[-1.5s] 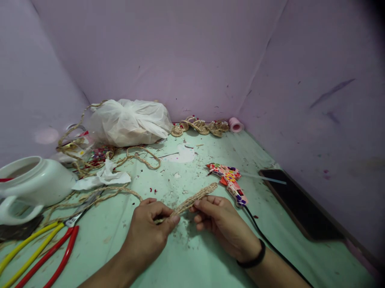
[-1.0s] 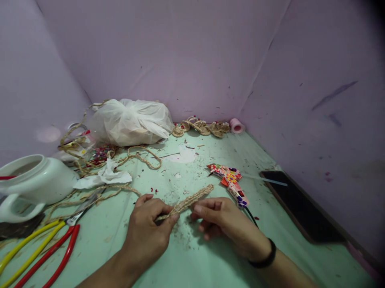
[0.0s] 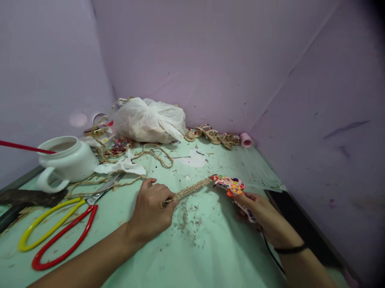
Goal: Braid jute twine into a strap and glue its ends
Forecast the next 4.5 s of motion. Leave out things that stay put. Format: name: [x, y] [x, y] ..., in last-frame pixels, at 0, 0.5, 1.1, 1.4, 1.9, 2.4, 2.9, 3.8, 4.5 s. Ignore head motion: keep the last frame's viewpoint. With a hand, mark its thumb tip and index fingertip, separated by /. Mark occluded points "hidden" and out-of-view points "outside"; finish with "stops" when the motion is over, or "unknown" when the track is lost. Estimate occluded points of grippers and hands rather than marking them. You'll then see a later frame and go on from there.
colorful patterned hot glue gun: [233, 186] [221, 207] [214, 208] [213, 208] [213, 208] [214, 207] [216, 205] [217, 203] [239, 187]
right hand: [229, 192]/[238, 204] [215, 222]/[220, 233] [208, 221]/[205, 213] [207, 221]/[203, 215] [207, 222]/[203, 215] [207, 221]/[204, 217] [209, 220]/[210, 227] [209, 218]/[224, 233] [228, 197]/[230, 204]

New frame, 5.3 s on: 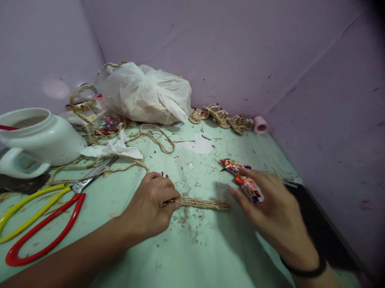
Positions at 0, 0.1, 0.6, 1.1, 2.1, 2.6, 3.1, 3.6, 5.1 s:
left hand: [179, 201]/[181, 205] [178, 202]/[181, 205] [179, 205]/[183, 201] [184, 207]/[186, 203] [191, 201]/[186, 203] [190, 201]/[186, 203] [190, 205]/[188, 199] [191, 202]/[193, 199] [191, 200]/[191, 199]
right hand: [232, 189]/[235, 171] [216, 208]/[215, 178] [206, 211]/[204, 180] [206, 207]/[205, 185] [205, 205]/[205, 184] [203, 204]/[206, 182] [202, 203]/[207, 181] [203, 203]/[207, 181] [212, 212]/[209, 189]

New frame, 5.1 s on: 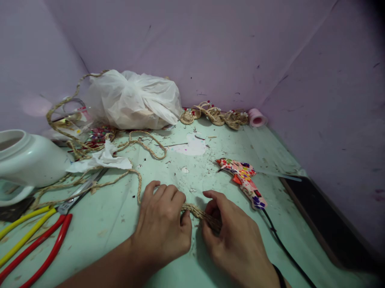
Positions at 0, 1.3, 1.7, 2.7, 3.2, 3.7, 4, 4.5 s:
braided jute twine strap: [198, 213] hidden hidden hidden hidden hidden [193, 187] [197, 189]
left hand: [185, 210]/[185, 208] [200, 192]/[195, 191] unknown

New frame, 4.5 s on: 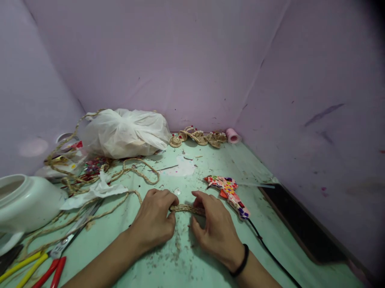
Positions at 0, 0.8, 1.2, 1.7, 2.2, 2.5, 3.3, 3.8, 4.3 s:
braided jute twine strap: [190, 209] [186, 209] [186, 208] [180, 209] [177, 207] [178, 206] [191, 208] [201, 199] [177, 246]
left hand: [170, 214]/[178, 210] [162, 210]/[176, 201] [171, 205]/[175, 211] [168, 205]/[173, 212] [169, 206]/[172, 213] [171, 204]/[173, 212] [180, 215]/[183, 209] [177, 203]/[179, 197] [180, 230]/[178, 237]
right hand: [198, 218]/[193, 194] [197, 216]/[192, 194] [195, 208]/[191, 189] [184, 211]/[174, 199] [182, 209]/[175, 202] [183, 209]/[176, 202] [202, 206]/[197, 185] [208, 206]/[203, 202] [167, 256]/[172, 240]

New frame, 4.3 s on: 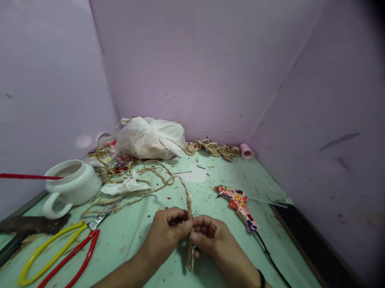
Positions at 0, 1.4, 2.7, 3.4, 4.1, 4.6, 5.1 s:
braided jute twine strap: [191, 236] [164, 195] [170, 198] [171, 197] [170, 216] [171, 221] [174, 216]
colorful patterned hot glue gun: [236, 198] [224, 197] [217, 206] [217, 205] [224, 186] [216, 195] [213, 198]
left hand: [194, 223]/[191, 230] [163, 199]/[167, 200] [165, 202]/[173, 200] [165, 202]/[173, 200] [176, 208]/[175, 210] [181, 210]/[177, 212] [180, 206]/[176, 207]
right hand: [184, 239]/[186, 231] [227, 214]/[220, 211] [212, 224]/[208, 217] [216, 224]/[212, 215] [218, 199]/[212, 198] [214, 213]/[218, 238] [213, 211]/[214, 232]

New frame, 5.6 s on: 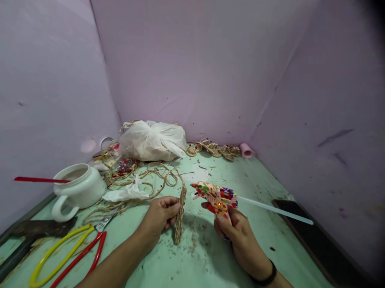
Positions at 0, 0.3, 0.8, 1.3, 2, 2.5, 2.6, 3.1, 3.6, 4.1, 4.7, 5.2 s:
colorful patterned hot glue gun: [219, 196] [218, 193] [237, 190] [223, 199] [218, 205] [218, 205] [219, 205] [215, 207] [214, 209] [213, 211] [213, 212] [212, 215]
right hand: [215, 212]/[223, 233] [224, 208]/[217, 218] [226, 207]/[220, 199] [214, 214]/[213, 223] [209, 218]/[201, 208] [210, 219]/[202, 206] [209, 219]/[202, 209] [208, 221]/[199, 204] [207, 223]/[198, 208] [206, 226]/[197, 209] [207, 228]/[200, 221] [207, 231]/[197, 219]

